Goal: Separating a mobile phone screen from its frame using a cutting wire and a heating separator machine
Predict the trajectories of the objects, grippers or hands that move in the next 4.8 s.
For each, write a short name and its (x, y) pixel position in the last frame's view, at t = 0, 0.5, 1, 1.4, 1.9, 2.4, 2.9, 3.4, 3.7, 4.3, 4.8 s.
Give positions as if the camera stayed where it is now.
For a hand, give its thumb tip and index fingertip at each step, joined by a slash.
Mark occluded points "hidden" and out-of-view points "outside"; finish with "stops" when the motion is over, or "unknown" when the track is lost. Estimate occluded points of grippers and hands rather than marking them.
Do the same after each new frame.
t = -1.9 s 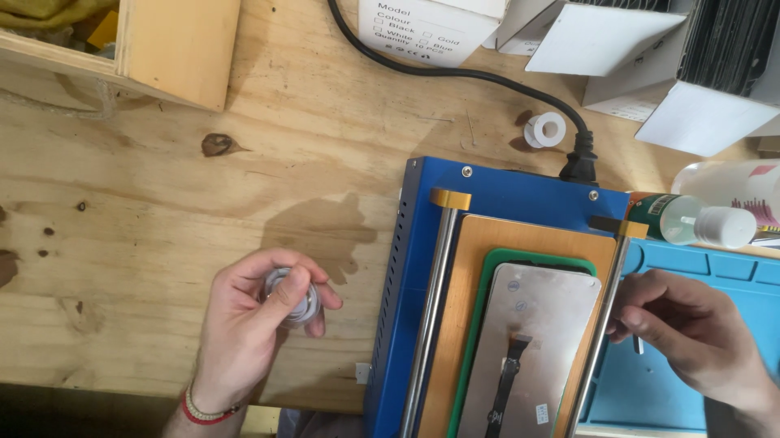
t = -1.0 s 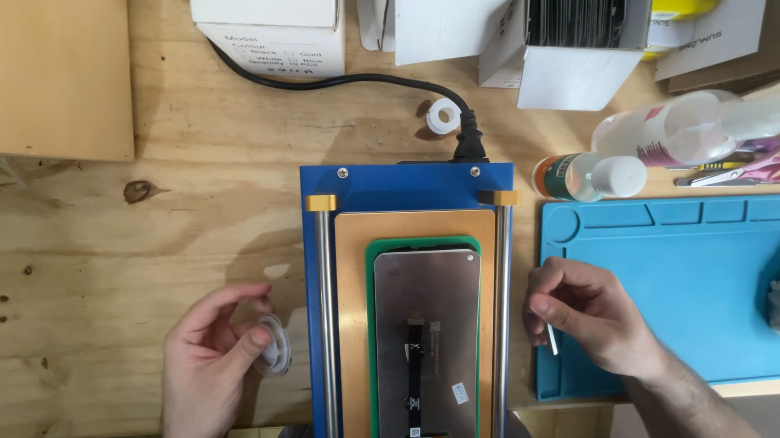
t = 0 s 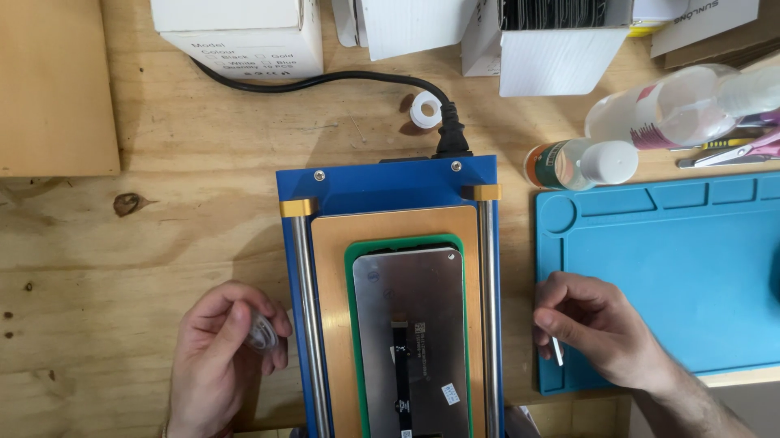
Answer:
white spool of cutting wire: (260, 331) (264, 332) (257, 345) (251, 357) (250, 374) (244, 383) (247, 369) (252, 382) (254, 379) (257, 370) (232, 345)
small metal rod wire handle: (555, 344) (554, 338) (578, 314) (581, 308) (574, 302) (563, 300) (539, 297) (515, 299) (522, 294) (537, 290) (557, 300)
left hand: (244, 305)/(266, 317) (256, 310)/(281, 318) (263, 316)/(287, 325) (262, 322)/(284, 338) (259, 338)/(281, 353) (251, 349)/(270, 361) (243, 333)/(261, 342) (242, 352)/(260, 355) (246, 350)/(266, 348) (257, 350)/(246, 341) (240, 351)/(236, 315)
right hand: (539, 316)/(547, 332) (540, 310)/(548, 325) (565, 283)/(564, 294) (565, 274)/(569, 291) (556, 270)/(560, 285) (540, 271)/(546, 283) (522, 278)/(526, 291) (505, 290)/(507, 297) (519, 289)/(511, 291) (533, 273)/(528, 279) (539, 286)/(543, 293)

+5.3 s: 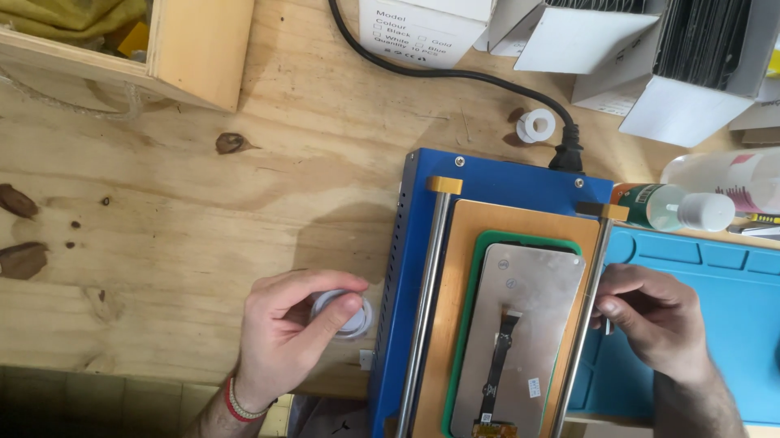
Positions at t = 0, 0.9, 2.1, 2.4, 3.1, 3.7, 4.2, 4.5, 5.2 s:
white spool of cutting wire: (344, 314) (335, 307) (354, 294) (356, 293) (360, 304) stops
small metal rod wire handle: (607, 321) (605, 338) (583, 328) (587, 347) (599, 401) stops
left hand: (360, 298)/(363, 290) (355, 291)/(353, 289) (370, 284)/(370, 274) (378, 284)/(379, 273) (389, 300)/(383, 288) stops
right hand: (605, 306)/(596, 299) (609, 313)/(605, 325) (589, 320)/(591, 301) (579, 314)/(584, 305) outside/(449, 431) (501, 429)/(452, 431) (486, 427)/(454, 435) outside outside/(498, 393)

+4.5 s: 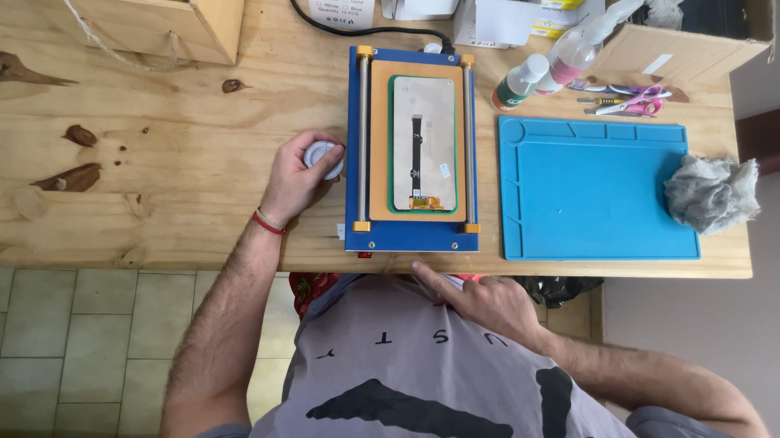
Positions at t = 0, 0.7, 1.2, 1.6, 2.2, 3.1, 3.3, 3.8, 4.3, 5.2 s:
white spool of cutting wire: (323, 159) (324, 158) (325, 159) (325, 159) (323, 158) (323, 160) (322, 160) (323, 159) (314, 163) (308, 153)
small metal rod wire handle: (512, 220) (512, 220) (512, 220) (512, 220) (512, 220) (512, 220) (512, 220) (512, 220) (512, 220) (499, 185)
left hand: (342, 149)/(339, 151) (344, 148)/(341, 150) (344, 148)/(342, 150) (343, 148)/(341, 149) (342, 149)/(340, 150) (341, 151)/(339, 150) (341, 150)/(339, 151) (340, 151)/(338, 150) (330, 151)/(333, 152) (316, 146)/(311, 143)
right hand: (474, 277)/(422, 267) (451, 306)/(450, 254) (451, 307)/(452, 254) (450, 307)/(450, 255) (449, 307)/(450, 254) (427, 280)/(407, 259) (429, 276)/(406, 258) (438, 266)/(407, 255) (515, 305)/(516, 311) (498, 153)/(492, 157)

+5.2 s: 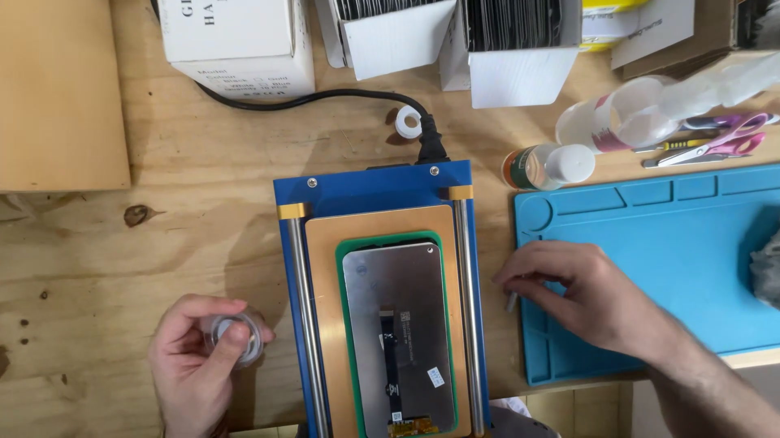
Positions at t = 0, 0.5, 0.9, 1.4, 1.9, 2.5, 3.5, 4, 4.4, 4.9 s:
white spool of cutting wire: (234, 341) (264, 347) (256, 350) (253, 336) (259, 335) (266, 350) (254, 378) (240, 394) (237, 401) (239, 404)
small metal rod wire handle: (513, 299) (555, 327) (554, 353) (551, 361) (558, 369) (581, 350) (582, 301) (571, 295) (564, 299) (551, 303)
left hand: (243, 328)/(239, 312) (258, 323)/(274, 320) (260, 328)/(275, 329) (246, 326)/(267, 314) (275, 326)/(274, 310) (266, 320)/(289, 329) (265, 346)/(284, 364) (250, 359)/(273, 375) (247, 366)/(268, 382) (242, 371)/(263, 385)
right hand: (509, 285)/(501, 286) (549, 309)/(547, 317) (539, 324)/(541, 334) (537, 330)/(543, 341) (544, 340)/(549, 353) (566, 322)/(569, 332) (562, 273)/(562, 284) (551, 269)/(550, 279) (543, 273)/(544, 280) (525, 285)/(520, 281)

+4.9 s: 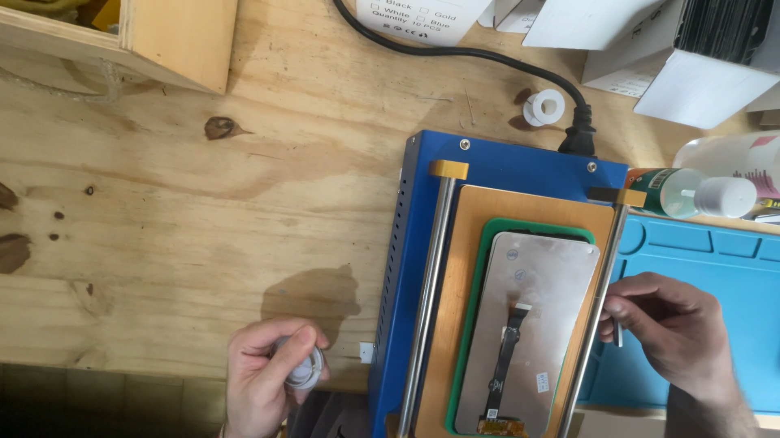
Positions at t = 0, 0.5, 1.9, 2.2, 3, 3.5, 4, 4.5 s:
white spool of cutting wire: (300, 363) (285, 338) (333, 323) (331, 324) (339, 301) (337, 321) (335, 332) (321, 355)
small metal rod wire handle: (618, 328) (623, 335) (621, 374) (621, 381) (610, 392) (617, 384) (625, 368) (623, 357)
left hand: (310, 329)/(324, 347) (268, 323)/(294, 313) (336, 300)/(334, 280) (328, 287)/(331, 268) (348, 291)/(347, 282) (355, 305)/(357, 312) (353, 304)/(365, 324) (339, 323)/(352, 345)
right hand: (613, 307)/(604, 302) (609, 317)/(603, 318) (607, 347)/(611, 358) (609, 353)/(614, 366) (600, 363)/(604, 377) (610, 351)/(610, 365) (623, 334)/(623, 346) (625, 327)/(617, 336)

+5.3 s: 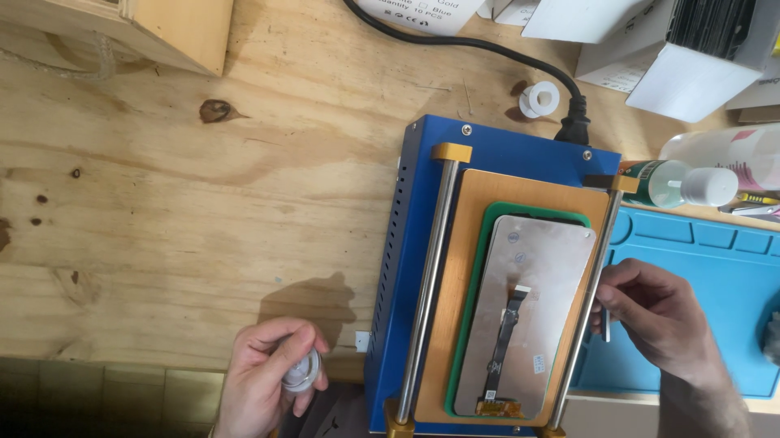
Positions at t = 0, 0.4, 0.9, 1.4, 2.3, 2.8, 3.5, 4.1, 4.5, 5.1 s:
white spool of cutting wire: (299, 367) (289, 373) (274, 344) (287, 307) (327, 308) (347, 306) (344, 308) (333, 339) (329, 356) (318, 369)
small metal rod wire handle: (606, 321) (601, 314) (608, 325) (609, 353) (605, 373) (600, 378) (599, 377) (613, 359) (610, 355) (602, 344)
left hand: (309, 329)/(323, 351) (298, 335)/(314, 355) (252, 315)/(294, 316) (273, 288)/(270, 279) (318, 279)/(338, 279) (354, 280)/(351, 257) (355, 287)/(361, 295) (350, 305)/(362, 331) (345, 320)/(358, 344) (332, 332)/(347, 355)
right hand: (605, 295)/(599, 298) (598, 290)/(595, 294) (607, 298)/(602, 306) (599, 318)/(603, 330) (597, 340)/(596, 351) (592, 348)/(594, 359) (592, 347)/(595, 357) (613, 324)/(615, 339) (613, 323)/(613, 336) (604, 314)/(606, 326)

